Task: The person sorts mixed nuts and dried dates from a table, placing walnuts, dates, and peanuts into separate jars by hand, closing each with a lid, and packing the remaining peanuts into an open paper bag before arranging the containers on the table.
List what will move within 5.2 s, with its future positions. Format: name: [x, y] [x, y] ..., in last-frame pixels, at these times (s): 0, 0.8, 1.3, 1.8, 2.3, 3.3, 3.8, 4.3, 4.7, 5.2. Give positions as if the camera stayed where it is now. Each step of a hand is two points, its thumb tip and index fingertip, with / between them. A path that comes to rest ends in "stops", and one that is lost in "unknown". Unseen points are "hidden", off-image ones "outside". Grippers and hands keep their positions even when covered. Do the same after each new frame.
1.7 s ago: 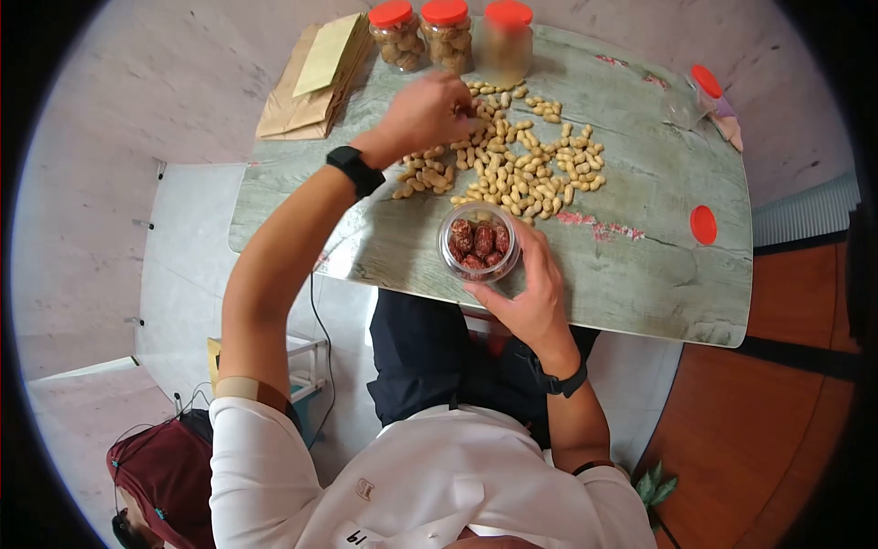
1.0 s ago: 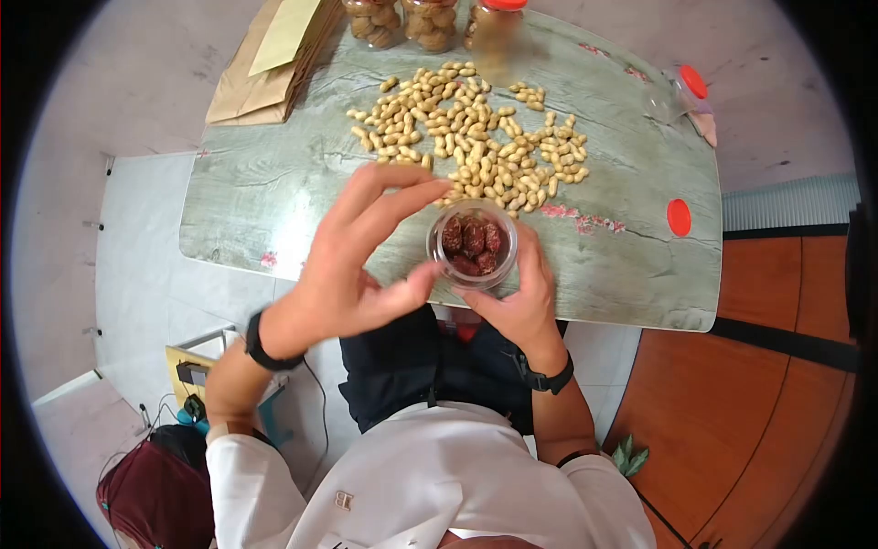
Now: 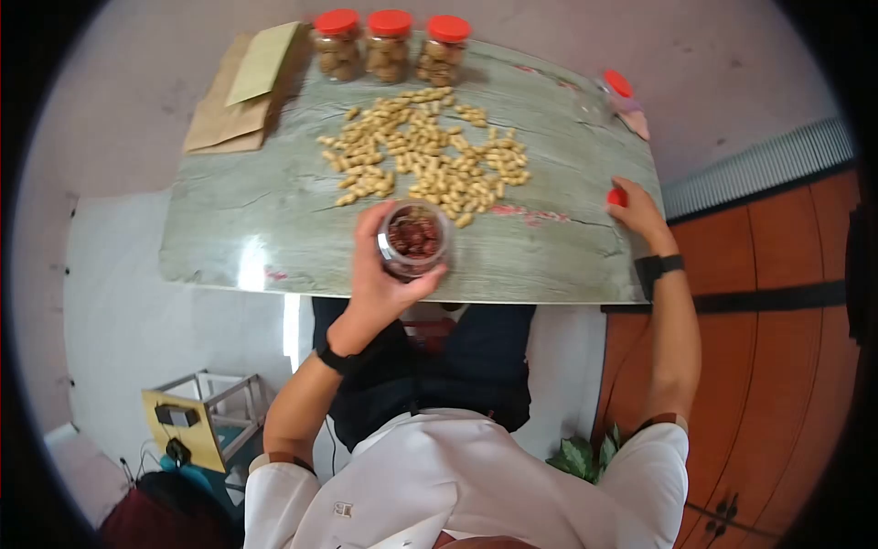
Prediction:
clear jar of dried red dates: [413, 239] [411, 247] [403, 251] stops
red jar lid: [617, 199] [426, 223] [399, 238] [393, 238] [396, 238] [395, 237] [394, 240] [394, 241] [384, 249] [400, 237]
left hand: [439, 271]/[389, 202] [444, 270]/[394, 199] [444, 271]/[385, 192] [443, 274]/[378, 187] [441, 272]/[381, 187] [443, 272]/[370, 186] stops
right hand: [608, 208]/[613, 178] [447, 255]/[467, 215] [442, 259]/[397, 216] [438, 258]/[392, 209] [438, 260]/[396, 208] [428, 265]/[395, 210] [424, 266]/[400, 213] [433, 264]/[384, 211] [430, 256]/[373, 225] [441, 267]/[396, 207]

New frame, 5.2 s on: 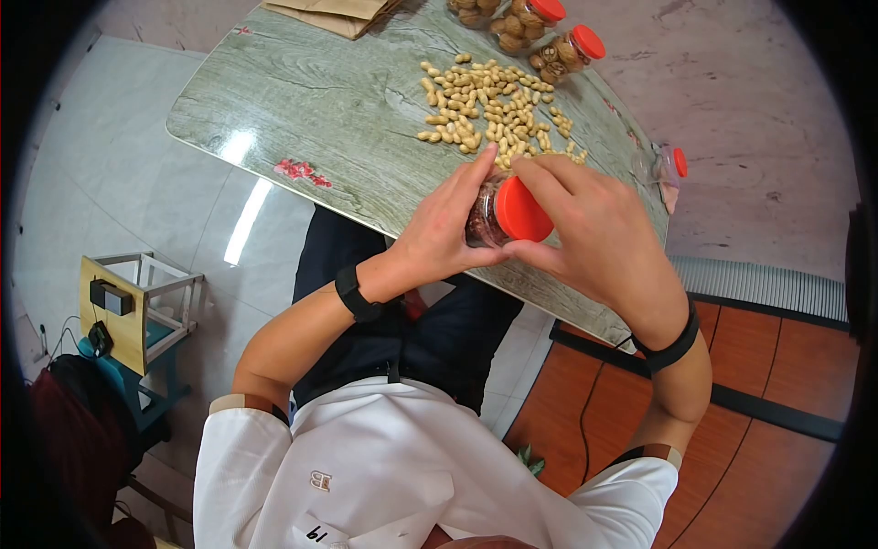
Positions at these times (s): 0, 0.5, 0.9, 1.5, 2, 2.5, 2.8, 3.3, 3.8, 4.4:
clear jar of dried red dates: [485, 217] [485, 216] [485, 218] [485, 218] [480, 214] [480, 221] [480, 221] [497, 226] [598, 99] [596, 94]
red jar lid: [524, 209] [525, 207] [525, 210] [525, 209] [528, 209] [538, 216] [532, 216] [540, 212] [629, 84] [628, 82]
right hand: [530, 251]/[524, 177] [517, 245]/[541, 184] [525, 253]/[528, 183] [524, 245]/[519, 173] [531, 245]/[530, 177] [523, 251]/[539, 182] [529, 244]/[530, 183] [521, 243]/[533, 161] [608, 98]/[627, 61] [613, 118]/[622, 108]

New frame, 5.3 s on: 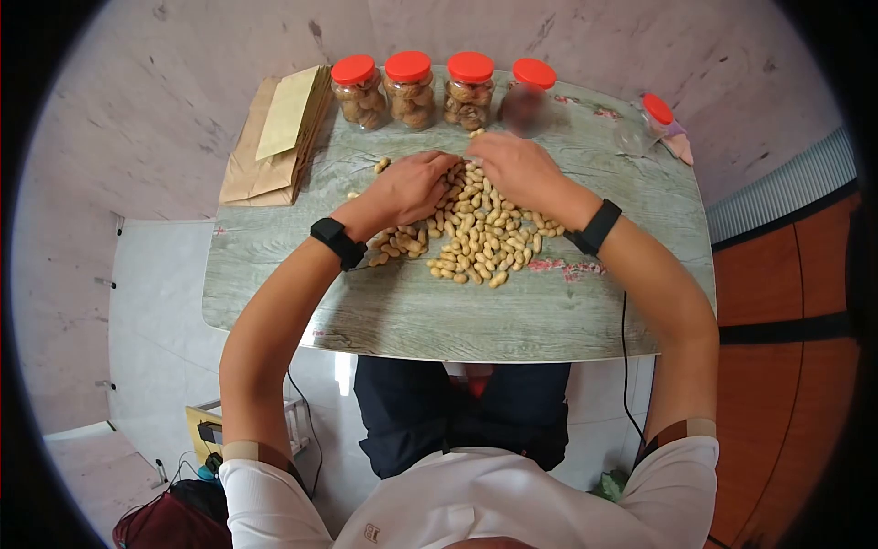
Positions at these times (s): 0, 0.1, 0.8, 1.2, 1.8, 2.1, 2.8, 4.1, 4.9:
clear plastic jar: [639, 132] [639, 132] [639, 132] [639, 132] [639, 132] [640, 133] [644, 135] [469, 312] [466, 288]
red jar lid: [657, 108] [657, 108] [657, 108] [657, 108] [657, 108] [657, 108] [659, 118] [631, 228] [624, 229]
pile of peanuts: [469, 220] [470, 219] [461, 216] [455, 220] [461, 223] [447, 220] stops
left hand: [435, 187]/[453, 156] [437, 183]/[453, 151] [394, 169]/[400, 132] [415, 188]/[415, 158] [421, 284]/[397, 184] [429, 267]/[401, 176] [489, 361]/[461, 273] [496, 361]/[449, 280] [501, 330]/[451, 256]
right hand: [483, 164]/[474, 160] [486, 154]/[478, 148] [510, 160]/[505, 147] [489, 183]/[483, 155] [490, 214]/[514, 163] [588, 127]/[606, 94] [633, 128]/[651, 93] [620, 239]/[637, 211] [497, 237]/[489, 195]

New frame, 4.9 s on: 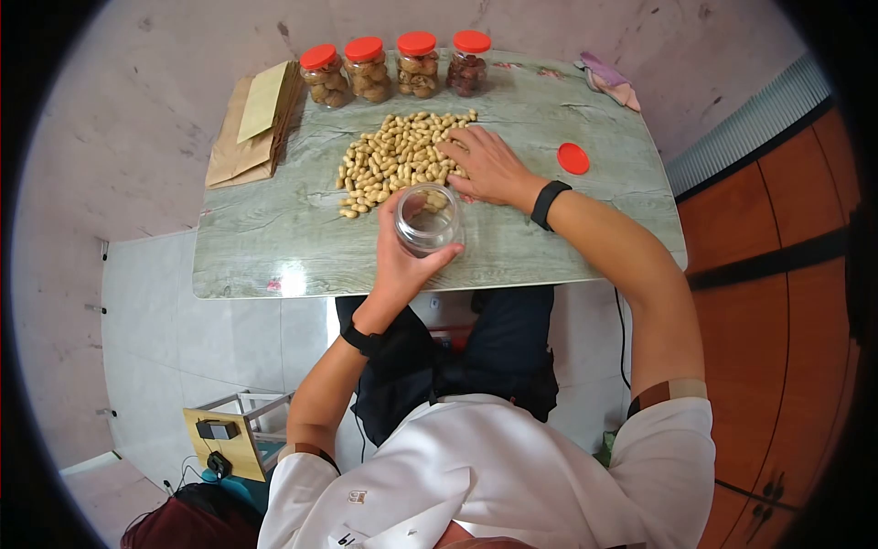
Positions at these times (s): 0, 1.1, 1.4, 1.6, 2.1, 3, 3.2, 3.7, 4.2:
clear plastic jar: [428, 221] [433, 216] [437, 216] [437, 216] [436, 210] [440, 198] [440, 198] [436, 192] [431, 199]
handful of peanuts: hidden [445, 132] [447, 122] [448, 113] [436, 128] [413, 146] [410, 148] [411, 153] hidden
left hand: [462, 250]/[409, 189] [459, 247]/[393, 186] [456, 247]/[391, 184] [455, 247]/[394, 184] [456, 243]/[396, 182] [463, 226]/[406, 175] [462, 224]/[409, 175] [461, 219]/[409, 172] [455, 224]/[407, 168]
right hand: [453, 180]/[441, 143] [439, 139]/[440, 127] [435, 124]/[438, 115] [435, 112]/[439, 108] [417, 104]/[411, 117] [402, 149]/[404, 146] [401, 150]/[401, 141] [421, 149]/[405, 150] [409, 164]/[385, 167]

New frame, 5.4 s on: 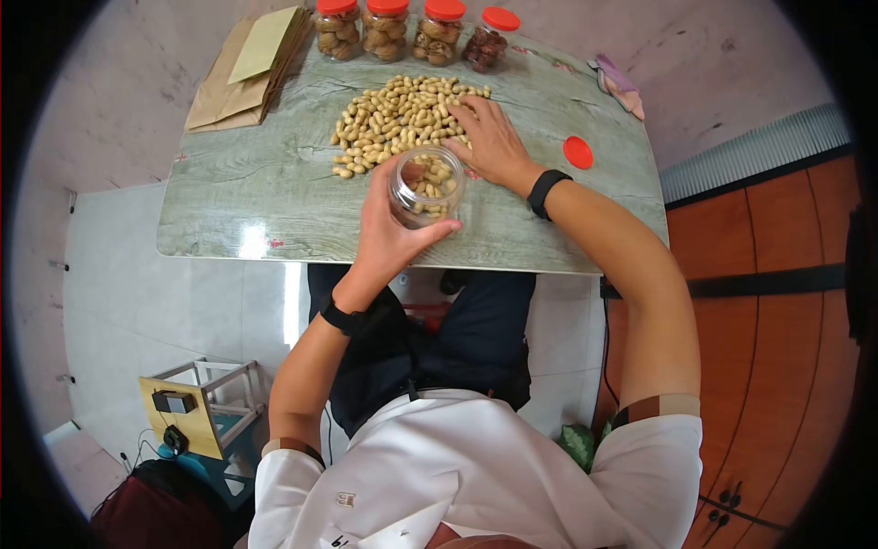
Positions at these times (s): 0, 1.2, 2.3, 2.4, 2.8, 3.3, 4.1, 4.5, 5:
right hand: [445, 143]/[452, 106] [465, 90]/[466, 84] [386, 132]/[392, 129] [384, 113]/[386, 126] [382, 133]/[381, 148] [394, 125]/[386, 129] [453, 138]/[467, 119] [462, 137]/[465, 121] [464, 138]/[468, 122]

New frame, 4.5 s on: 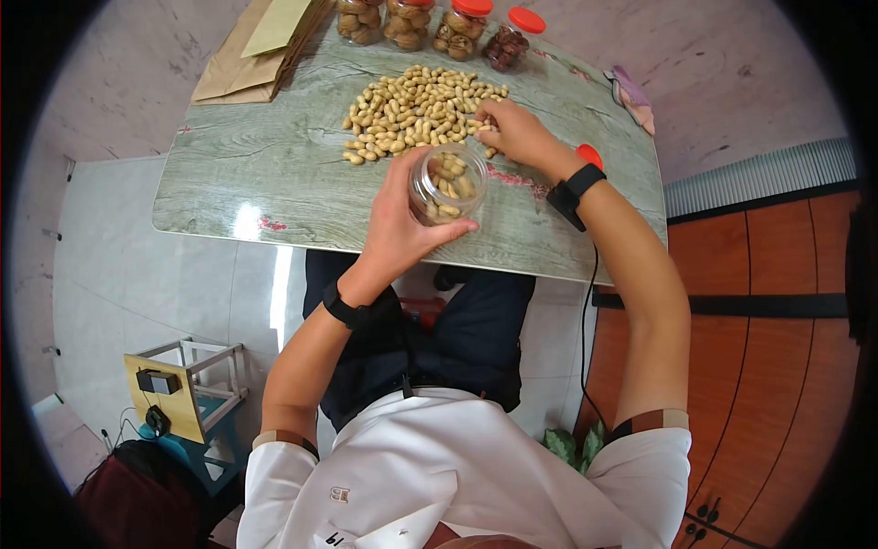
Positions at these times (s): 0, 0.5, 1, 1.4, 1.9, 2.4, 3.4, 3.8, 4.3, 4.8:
clear plastic jar: [447, 184] [448, 185] [448, 185] [449, 185] [446, 187] [448, 185] [447, 186] [449, 187] [446, 189] [428, 187]
small bunch of peanuts: [484, 126] [482, 127] [488, 119] [485, 132] [447, 169] hidden hidden hidden hidden hidden
small bunch of peanuts: hidden hidden hidden hidden hidden hidden [481, 135] [492, 114] hidden hidden
left hand: [471, 227]/[429, 150] [471, 225]/[428, 148] [470, 227]/[429, 150] [471, 225]/[429, 148] [470, 225]/[428, 148] [472, 226]/[431, 149] [471, 226]/[426, 149] [472, 228]/[429, 148] [473, 229]/[430, 150] [461, 219]/[408, 154]
right hand: [477, 134]/[481, 118] [479, 135]/[484, 120] [484, 126]/[486, 112] [492, 140]/[482, 117] [470, 184]/[447, 162] [503, 165]/[495, 119] [479, 141]/[480, 129] [494, 129]/[495, 115] [476, 179]/[463, 158] [464, 186]/[471, 171]

